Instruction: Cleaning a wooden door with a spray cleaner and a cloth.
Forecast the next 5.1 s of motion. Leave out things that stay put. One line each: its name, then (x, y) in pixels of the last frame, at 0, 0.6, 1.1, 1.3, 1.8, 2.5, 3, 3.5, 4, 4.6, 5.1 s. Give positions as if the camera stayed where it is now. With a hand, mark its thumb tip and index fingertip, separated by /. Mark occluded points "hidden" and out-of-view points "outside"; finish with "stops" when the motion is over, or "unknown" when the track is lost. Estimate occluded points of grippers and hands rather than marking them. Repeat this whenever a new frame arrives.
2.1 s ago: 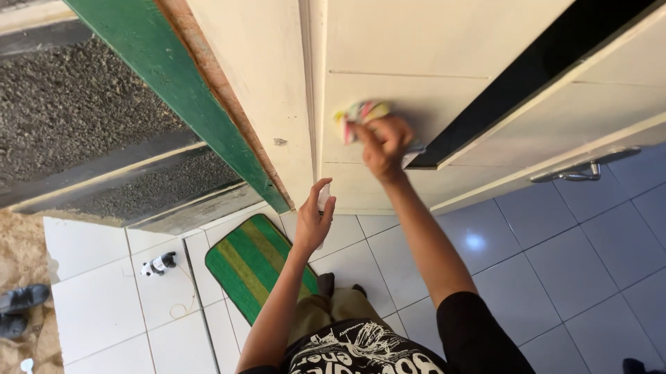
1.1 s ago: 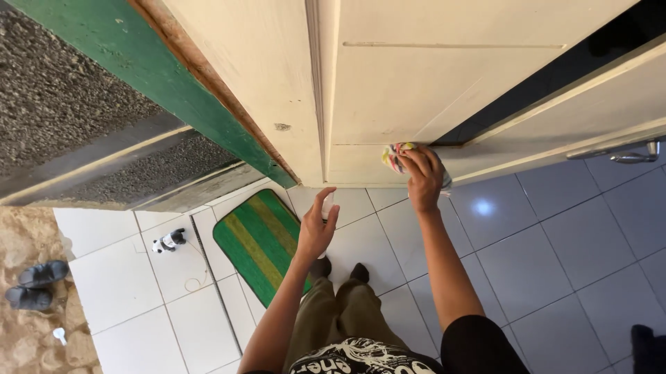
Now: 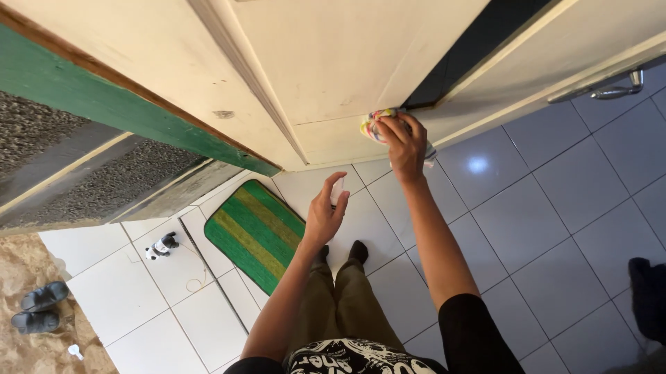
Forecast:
striped multicolor cloth: (385, 126) (365, 131) (314, 140) (319, 140) (350, 139) (376, 140) (343, 148) (371, 111) (369, 130) (360, 139) (361, 147)
small white spray bottle: (336, 193) (325, 198) (304, 206) (311, 205) (335, 195) (334, 198) (308, 202) (312, 198) (315, 193) (314, 189) (309, 189)
left hand: (348, 194)/(344, 173) (337, 200)/(332, 180) (316, 205)/(308, 185) (322, 203)/(314, 183) (345, 196)/(339, 175) (346, 198)/(339, 178) (320, 199)/(313, 181) (322, 195)/(315, 178) (325, 192)/(318, 175) (324, 186)/(316, 170) (320, 185)/(311, 170)
right hand: (386, 132)/(378, 121) (371, 135)/(360, 123) (325, 145)/(310, 131) (324, 144)/(312, 133) (351, 150)/(346, 135) (383, 142)/(371, 131) (360, 146)/(347, 137) (336, 123)/(338, 107) (331, 140)/(325, 127) (324, 149)/(318, 137) (339, 150)/(322, 146)

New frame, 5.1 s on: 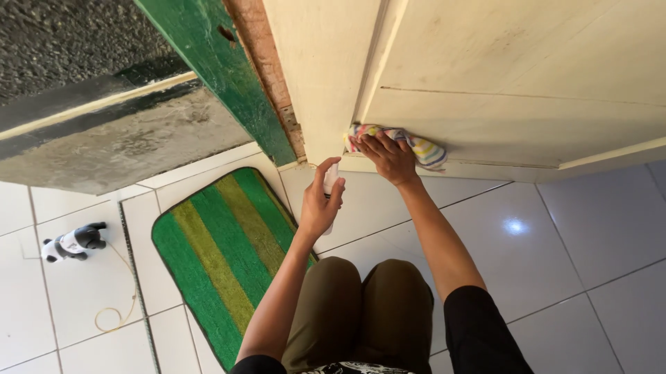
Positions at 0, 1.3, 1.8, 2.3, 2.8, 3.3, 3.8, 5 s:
striped multicolor cloth: (401, 144) (525, 10) hidden outside hidden outside outside outside
small white spray bottle: (330, 181) (329, 153) (294, 56) (208, 12) outside outside outside (530, 71)
left hand: (345, 179)/(339, 157) (366, 154)/(355, 95) (360, 49)/outside (270, 23)/outside outside outside outside (611, 72)/outside
right hand: (373, 142)/(354, 133) (439, 17)/outside unknown

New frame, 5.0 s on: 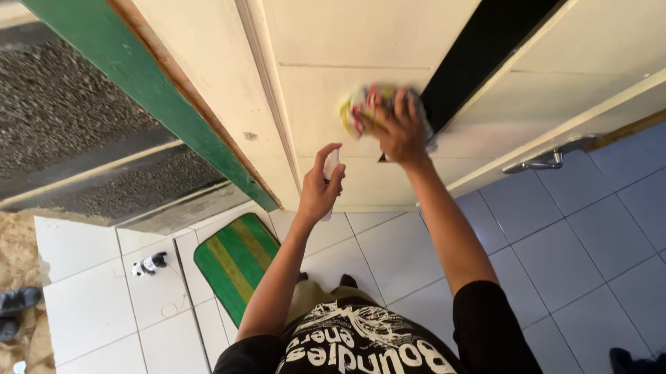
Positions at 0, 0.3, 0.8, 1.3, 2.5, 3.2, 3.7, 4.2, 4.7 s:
striped multicolor cloth: (383, 112) (389, 110) (373, 188) (383, 204) (382, 178) outside outside outside outside
small white spray bottle: (330, 168) (340, 178) (345, 191) (367, 213) (350, 187) (336, 30) outside outside outside
left hand: (344, 168)/(340, 147) (353, 176)/(347, 156) (355, 188)/(349, 168) (377, 213)/(376, 198) (361, 187)/(353, 165) (355, 30)/outside unknown
right hand: (376, 122)/(355, 109) (377, 117)/(364, 103) (381, 184)/(375, 164) (398, 196)/(380, 188) (395, 157)/(396, 142) outside outside outside unknown

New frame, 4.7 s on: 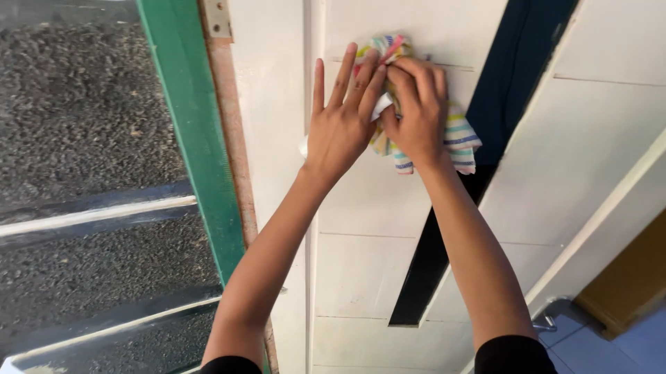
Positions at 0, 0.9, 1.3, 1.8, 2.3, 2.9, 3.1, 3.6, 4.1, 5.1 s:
striped multicolor cloth: (416, 106) (383, 102) (407, 103) (429, 110) (375, 103) (446, 107) (461, 110) (427, 64) outside outside
small white spray bottle: (369, 112) (343, 95) (343, 121) (325, 143) (271, 146) (339, 146) (351, 145) (295, 108) outside outside
left hand: (380, 108)/(381, 61) (354, 107)/(340, 52) (381, 112)/(372, 54) (389, 104)/(399, 60) (327, 98)/(325, 54) (401, 101)/(420, 60) (414, 100)/(436, 58) (357, 51)/outside outside outside
right hand: (393, 97)/(389, 67) (360, 101)/(355, 69) (401, 99)/(391, 72) (423, 102)/(416, 71) (357, 92)/(342, 66) (437, 97)/(430, 74) (452, 99)/(446, 74) (404, 42)/outside outside outside

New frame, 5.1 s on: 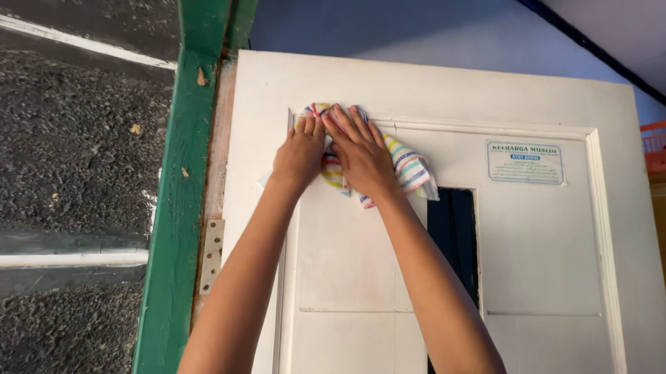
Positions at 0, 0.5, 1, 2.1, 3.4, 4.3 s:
striped multicolor cloth: (366, 156) (403, 175) (409, 287) (378, 224) (373, 221) outside
small white spray bottle: (266, 180) (312, 209) (306, 324) (262, 264) (266, 270) outside
left hand: (317, 142)/(318, 115) (363, 165)/(362, 137) (367, 275)/(366, 242) (322, 218)/(324, 184) (326, 218)/(323, 186) outside/(325, 355)
right hand: (335, 146)/(326, 114) (381, 168)/(372, 138) (376, 284)/(378, 246) (345, 218)/(333, 187) (344, 216)/(327, 187) outside/(337, 354)

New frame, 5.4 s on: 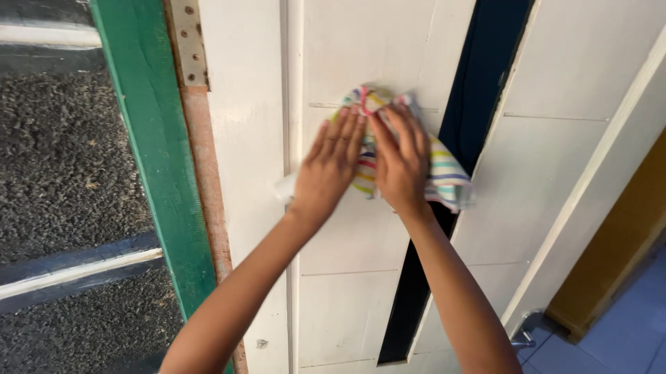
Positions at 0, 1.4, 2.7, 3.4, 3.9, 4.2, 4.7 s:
striped multicolor cloth: (399, 151) (516, 334) (505, 333) (494, 307) (463, 248) (495, 244) (517, 242)
small white spray bottle: (286, 188) (493, 331) (493, 337) (466, 334) (473, 280) (463, 278) (468, 291)
left hand: (347, 151)/(360, 115) (504, 328)/(471, 301) (498, 339)/(486, 322) (478, 332)/(458, 311) (471, 281)/(470, 254) (465, 272)/(469, 239) (487, 268)/(492, 234)
right hand: (384, 139)/(376, 112) (506, 340)/(496, 313) (531, 344)/(520, 324) (496, 294)/(488, 284) (454, 257)/(444, 244) (477, 256)/(467, 252) (508, 240)/(503, 240)

